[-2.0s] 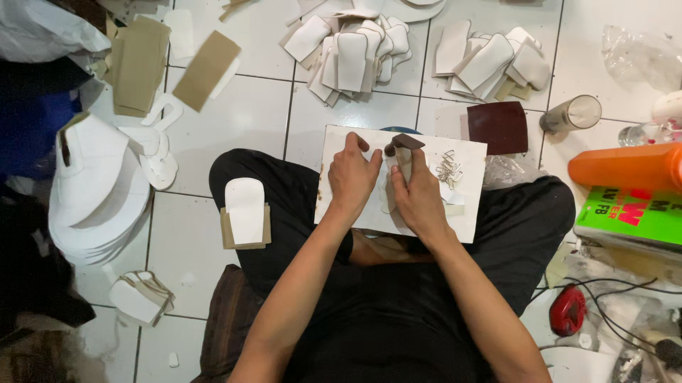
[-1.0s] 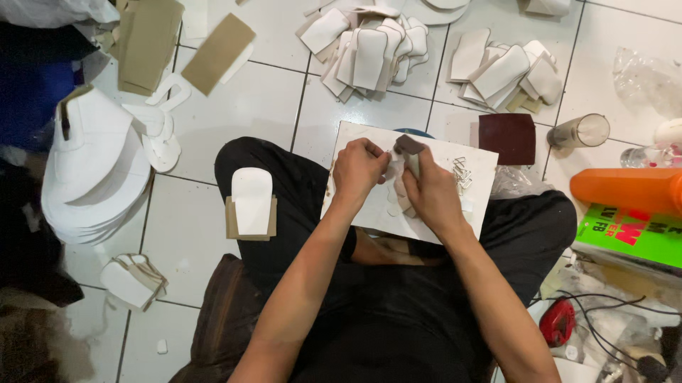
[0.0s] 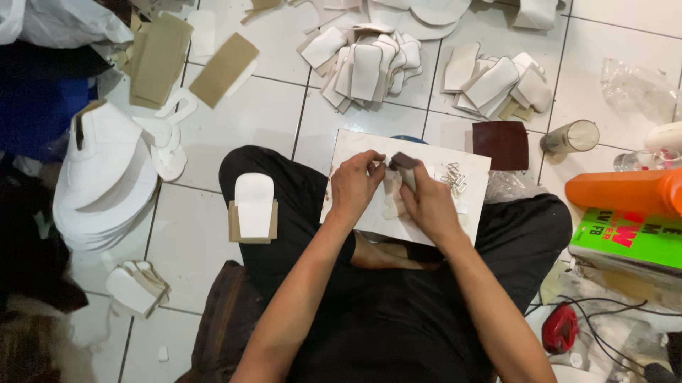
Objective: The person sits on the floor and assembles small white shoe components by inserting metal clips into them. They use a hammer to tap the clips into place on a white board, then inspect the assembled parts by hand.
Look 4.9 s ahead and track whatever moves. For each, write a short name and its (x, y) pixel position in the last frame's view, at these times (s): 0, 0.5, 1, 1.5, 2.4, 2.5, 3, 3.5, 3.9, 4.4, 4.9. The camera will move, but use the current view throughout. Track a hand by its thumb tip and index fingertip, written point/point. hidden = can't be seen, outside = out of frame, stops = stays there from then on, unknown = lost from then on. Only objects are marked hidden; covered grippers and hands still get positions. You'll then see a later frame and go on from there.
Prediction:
hammer with white-wrapped handle: (408, 178) (409, 170) (408, 175) (409, 172) (455, 241) (462, 238) (453, 217) (476, 242) (486, 268) (467, 255) (498, 290)
small folded white tab with clip: (388, 170) (390, 164) (388, 170) (392, 170) (403, 186) (414, 203) (422, 211) (333, 147) (290, 116) stops
bunch of small white and cream tabs: (405, 202) (405, 202) (405, 202) (405, 202) (405, 202) (405, 202) (405, 202) (405, 202) (405, 202) (405, 202) (430, 206)
left hand: (382, 167)/(384, 159) (382, 169)/(383, 160) (384, 167)/(384, 160) (385, 167)/(386, 160) (392, 180)/(405, 175) (407, 200)/(419, 188) (425, 212)/(422, 206) (353, 124)/(358, 122) (293, 109)/(292, 110) (370, 143)/(396, 120) (449, 200)/(452, 190)
right hand: (406, 186)/(408, 164) (403, 179)/(409, 158) (401, 181)/(407, 158) (404, 181)/(410, 155) (448, 246)/(461, 231) (445, 229)/(452, 229) (430, 206)/(453, 202) (458, 227)/(473, 225) (474, 253)/(485, 252) (460, 253)/(474, 238) (493, 291)/(498, 273)

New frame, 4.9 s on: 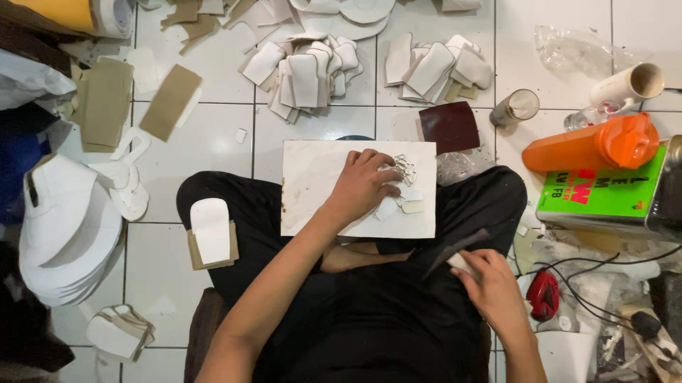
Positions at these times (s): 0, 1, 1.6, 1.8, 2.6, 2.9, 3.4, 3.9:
hammer with white-wrapped handle: (469, 269) (488, 282) stops
small white tab: hidden hidden hidden hidden (389, 212) (408, 240) (404, 254) (390, 266)
small metal clip: hidden hidden hidden hidden (424, 201) (421, 239) (413, 252) hidden
bunch of small white and cream tabs: (390, 199) (387, 198) (337, 186) (338, 183) (328, 186) stops
left hand: (398, 191)/(398, 181) (380, 185)/(382, 184) (329, 170)/(330, 169) (339, 174)/(339, 172) (389, 215)/(387, 212) (405, 240)/(403, 235) (406, 260)/(403, 250) (403, 267)/(403, 264)
right hand: (456, 272)/(460, 253) (393, 213)/(415, 189) (339, 197)/(344, 175) (384, 190)/(387, 176) (425, 200)/(430, 185) (425, 235)/(424, 217) (415, 251)/(414, 239) (408, 270)/(406, 255)

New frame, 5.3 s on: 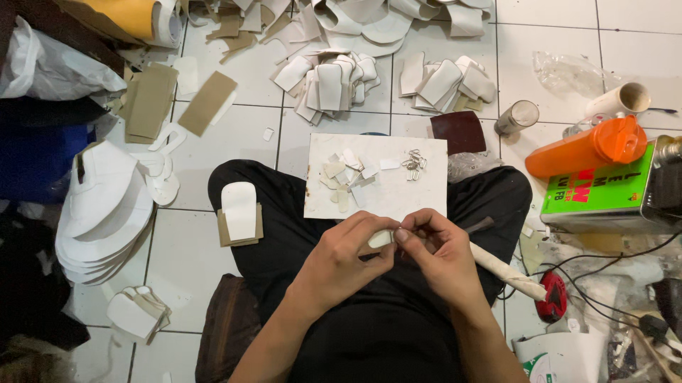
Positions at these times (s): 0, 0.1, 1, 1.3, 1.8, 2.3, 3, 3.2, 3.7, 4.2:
small white tab: (380, 238) (380, 239) (397, 246) (390, 243) (376, 247) (376, 251) (380, 257) (376, 253) (369, 248) (369, 246)
small metal clip: (396, 233) (395, 234) (401, 244) (400, 242) (388, 246) (389, 249) (381, 244) (379, 243) (374, 241) (370, 236)
left hand: (394, 246)/(399, 227) (393, 245)/(398, 226) (402, 248)/(399, 236) (395, 246)/(396, 232) (388, 256)/(387, 237) (384, 256)/(388, 241) (378, 262)/(375, 258) (378, 260)/(370, 260) (371, 249)/(354, 230) (369, 244)/(343, 235)
right hand: (399, 234)/(401, 230) (399, 234)/(402, 229) (403, 253)/(404, 237) (392, 253)/(402, 242) (387, 253)/(393, 246) (389, 257)/(396, 249) (390, 259)/(391, 256) (387, 253)/(386, 252) (382, 241)/(380, 239) (378, 238)/(380, 240)

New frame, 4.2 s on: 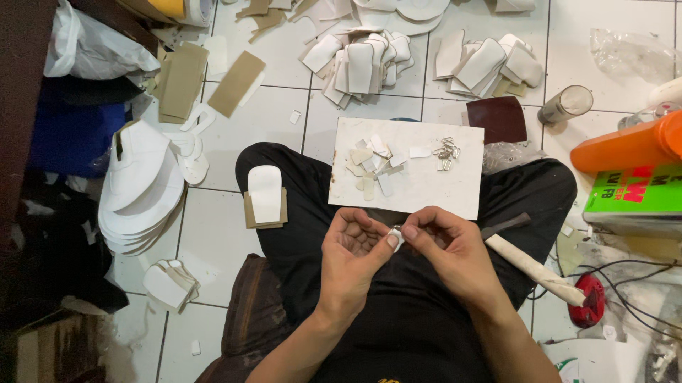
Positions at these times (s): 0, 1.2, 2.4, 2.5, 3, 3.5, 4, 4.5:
small white tab: (395, 238) (382, 222) (393, 215) (392, 218) (386, 216) (389, 206) (393, 196) (411, 197)
left hand: (396, 237)/(369, 226) (372, 221)/(373, 221) (385, 219)/(383, 211) (385, 221)/(382, 214) (382, 215)/(384, 218) (347, 183)/(350, 182) (388, 192)/(386, 192) (407, 204)/(405, 198)
right hand: (405, 231)/(407, 233) (380, 225)/(380, 219) (390, 220)/(404, 208) (390, 223)/(406, 213) (387, 225)/(390, 216) (388, 200)/(397, 181) (394, 204)/(399, 182) (407, 203)/(414, 184)

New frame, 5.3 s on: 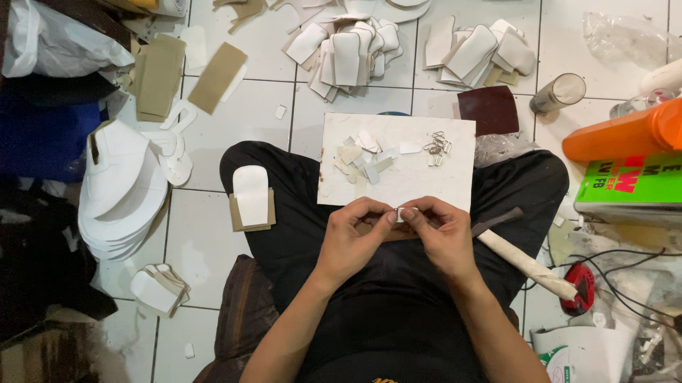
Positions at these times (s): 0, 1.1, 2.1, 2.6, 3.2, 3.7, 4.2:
small white tab: (404, 214) (410, 200) (414, 211) (415, 216) (419, 219) (419, 218) (410, 192)
left hand: (395, 213)/(394, 213) (402, 199)/(403, 196) (406, 209)/(404, 207) (405, 215)/(405, 212) (407, 220)/(408, 216) (417, 224)/(413, 217) (403, 185)/(401, 189)
right hand: (402, 209)/(401, 207) (411, 199)/(412, 195) (419, 209)/(422, 190) (415, 218)/(417, 214) (418, 221)/(438, 203) (420, 223)/(433, 208) (411, 188)/(419, 180)

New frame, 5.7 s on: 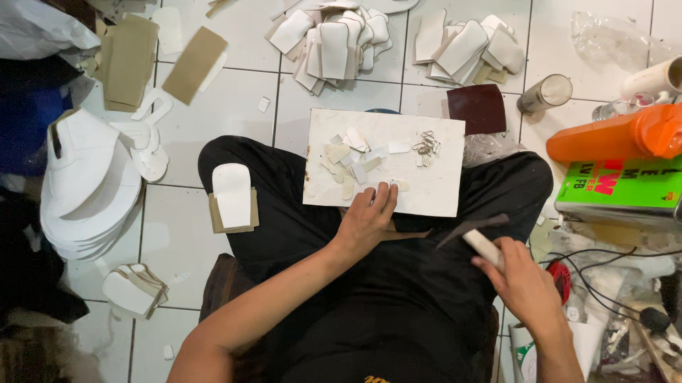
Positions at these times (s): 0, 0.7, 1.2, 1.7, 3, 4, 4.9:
hammer with white-wrapped handle: (494, 255) (425, 210) (421, 215) (422, 226) (421, 216) (424, 213) (451, 229)
small white tab: (401, 186) (401, 188) (400, 191) (400, 194) (398, 189) (400, 190) (388, 210)
left hand: (379, 204)/(393, 186) (383, 205)/(394, 186) (394, 202)/(396, 188) (393, 194)/(394, 188) (391, 192)/(391, 189) (394, 192)/(390, 190) (384, 212)/(384, 220)
right hand: (475, 264)/(496, 255) (427, 205)/(416, 217) (419, 200)/(414, 219) (422, 211)/(418, 229) (420, 200)/(420, 222) (420, 200)/(420, 221) (430, 226)/(456, 214)

